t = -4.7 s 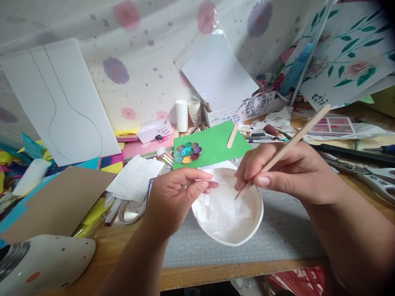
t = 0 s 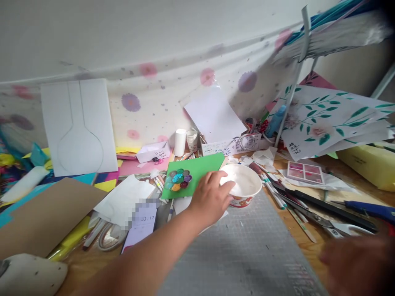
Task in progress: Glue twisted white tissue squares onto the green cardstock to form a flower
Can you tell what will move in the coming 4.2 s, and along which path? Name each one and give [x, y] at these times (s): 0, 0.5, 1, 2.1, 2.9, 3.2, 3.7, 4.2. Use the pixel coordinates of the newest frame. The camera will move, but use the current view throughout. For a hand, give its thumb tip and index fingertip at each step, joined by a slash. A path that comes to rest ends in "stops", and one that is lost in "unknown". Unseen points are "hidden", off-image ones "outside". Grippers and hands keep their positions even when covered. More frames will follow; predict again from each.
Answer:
long wooden stick: hidden [258, 243] [227, 233] hidden hidden [248, 238] [248, 238] [252, 232]
paper bowl with red print: [241, 185] [237, 187] [237, 187] [237, 187] [237, 187] [237, 187] [203, 165] [197, 166]
green cardstock sheet: [195, 173] [195, 173] [193, 178] [196, 169] [128, 289] [173, 285] [153, 274] outside
left hand: [226, 195]/[227, 186] [180, 186]/[177, 178] [175, 183]/[172, 177] [177, 164]/[174, 160] unknown

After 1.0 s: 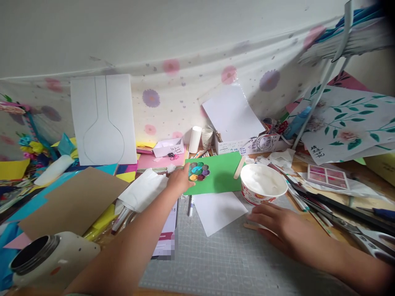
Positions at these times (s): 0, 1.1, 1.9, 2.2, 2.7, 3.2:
long wooden stick: [253, 227] hidden hidden [276, 233] [276, 233] [278, 228]
paper bowl with red print: [263, 184] [263, 184] [263, 184] [263, 184] [226, 162] [224, 162]
green cardstock sheet: [214, 173] [218, 165] [197, 263] [222, 265] [208, 254] [247, 293]
left hand: [192, 178]/[189, 172] [194, 159]/[191, 155] unknown
right hand: [261, 228]/[248, 228] [210, 187]/[210, 181] [263, 246]/[241, 241] [277, 199]/[270, 187] [231, 164]/[230, 158] [275, 227]/[273, 218]

